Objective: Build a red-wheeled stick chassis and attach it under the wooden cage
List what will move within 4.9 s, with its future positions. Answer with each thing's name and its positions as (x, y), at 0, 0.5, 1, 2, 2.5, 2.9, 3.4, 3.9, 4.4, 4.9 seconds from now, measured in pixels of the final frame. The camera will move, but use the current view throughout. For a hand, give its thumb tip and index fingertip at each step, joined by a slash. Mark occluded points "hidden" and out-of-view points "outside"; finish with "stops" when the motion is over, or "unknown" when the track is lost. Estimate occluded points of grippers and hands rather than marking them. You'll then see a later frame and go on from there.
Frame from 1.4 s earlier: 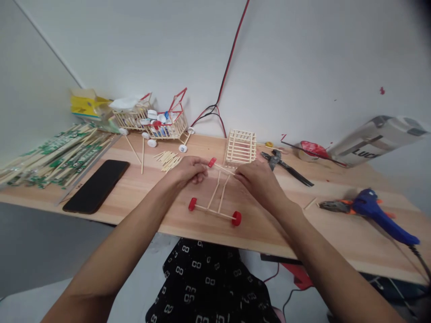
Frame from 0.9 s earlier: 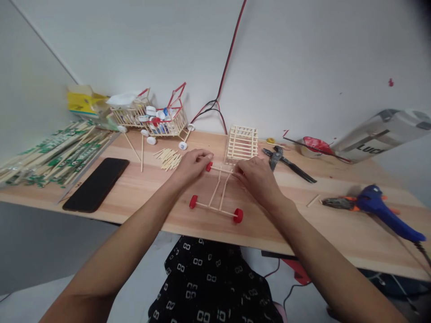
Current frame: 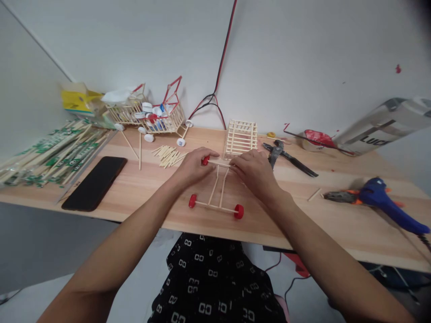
left hand: (212, 166)/(219, 157) (213, 164)/(218, 159) (213, 165)/(218, 160) (213, 165)/(220, 164) stops

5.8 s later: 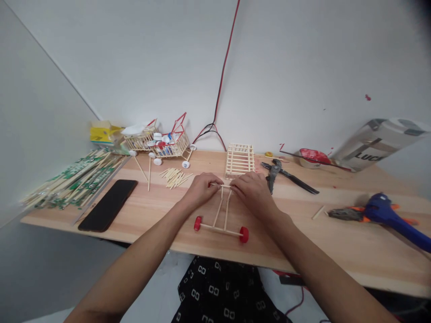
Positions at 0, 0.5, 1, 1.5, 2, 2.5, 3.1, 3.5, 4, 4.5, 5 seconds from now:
stick axle with two red wheels: (226, 186) (226, 186) (226, 186) (226, 187) (227, 186) (226, 187) (226, 187) (226, 188) (224, 189) (207, 170) (230, 180)
left hand: (219, 187)/(224, 186) (219, 187)/(224, 186) (219, 186)/(224, 186) (218, 186)/(223, 186) (218, 187)/(223, 186) (217, 187)/(222, 186) (217, 188)/(222, 186) (216, 187)/(222, 185) (214, 187)/(217, 187) (198, 173)/(201, 174) (219, 177)/(221, 180)
right hand: (232, 186)/(233, 188) (232, 185)/(233, 188) (232, 187)/(233, 187) (235, 196)/(229, 194) (232, 214)/(223, 214) (253, 154)/(254, 156) (243, 154)/(249, 157) (245, 151)/(247, 153) (250, 155)/(250, 154) (262, 160)/(262, 158) (253, 176)/(250, 170)

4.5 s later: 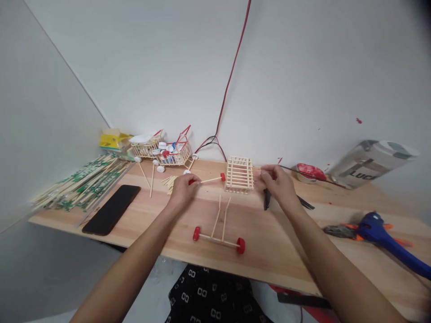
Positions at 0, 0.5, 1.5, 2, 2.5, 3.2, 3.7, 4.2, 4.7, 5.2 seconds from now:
stick chassis frame with two red wheels: (219, 228) (219, 228) (219, 228) (220, 229) (220, 230) (220, 231) (221, 231) (221, 233) (224, 235) (227, 232)
stick axle with two red wheels: (207, 180) (229, 192) (228, 196) (226, 197) (224, 198) (224, 199) (224, 199) (225, 199) (226, 199) (229, 194)
left hand: (199, 182)/(202, 183) (218, 188)/(220, 191) (217, 193)/(220, 196) (216, 194)/(219, 197) (215, 195)/(218, 198) (214, 196)/(218, 198) (219, 196)/(220, 200) (217, 197)/(219, 203) (220, 197)/(217, 202) (224, 194)/(220, 199)
right hand: (260, 173)/(260, 172) (251, 189)/(248, 183) (240, 198)/(235, 197) (234, 197)/(230, 199) (233, 196)/(235, 206) (231, 198)/(233, 205) (231, 198)/(231, 205) (231, 199)/(232, 204) (233, 199)/(232, 203) (236, 194)/(236, 197)

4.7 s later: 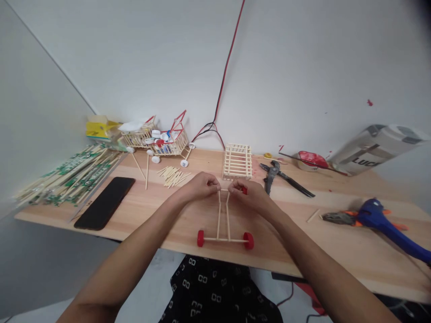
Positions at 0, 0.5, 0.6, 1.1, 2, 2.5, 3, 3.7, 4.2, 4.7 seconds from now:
stick chassis frame with two red wheels: (224, 226) (227, 224) (228, 223) (236, 206) (233, 224) (228, 216) (227, 210) stops
stick axle with two red wheels: (226, 189) (229, 185) (229, 185) (237, 171) (239, 246) (233, 252) (231, 247) stops
left hand: (219, 188)/(216, 193) (223, 184)/(219, 190) (224, 183)/(221, 188) (228, 170)/(228, 173) (221, 255)/(236, 251) (218, 259)/(229, 256) (223, 253)/(231, 250) (223, 246)/(227, 245) stops
right hand: (233, 189)/(232, 193) (236, 184)/(236, 188) (236, 183)/(236, 186) (244, 170)/(244, 173) (250, 247)/(248, 249) (243, 252)/(239, 255) (241, 250)/(235, 250) (245, 246)/(246, 245) (242, 234)/(239, 237) (234, 228)/(237, 237)

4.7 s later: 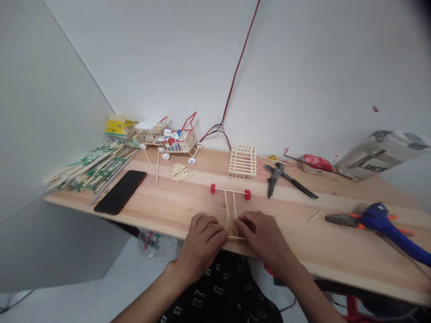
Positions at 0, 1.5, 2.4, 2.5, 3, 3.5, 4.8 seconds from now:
right hand: (238, 221)/(240, 229) (240, 218)/(244, 230) (250, 229)/(247, 227) (251, 231)/(248, 228) (250, 236)/(246, 234) (243, 236)/(243, 230) (254, 240)/(250, 230)

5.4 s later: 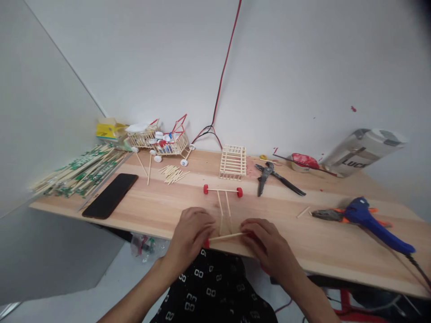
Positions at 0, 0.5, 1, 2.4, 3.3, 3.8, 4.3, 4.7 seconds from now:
stick chassis frame with two red wheels: (224, 201) (232, 200) (237, 184) (233, 161) stops
stick axle with two red wheels: (228, 237) (262, 217) (291, 171) (243, 132) (236, 135) stops
left hand: (211, 225)/(217, 223) (227, 207)/(229, 207) (234, 180)/(231, 187) (227, 155)/(226, 157) stops
right hand: (247, 235)/(242, 232) (272, 224)/(269, 220) (293, 183)/(288, 178) (253, 135)/(251, 137) (247, 137)/(245, 139) stops

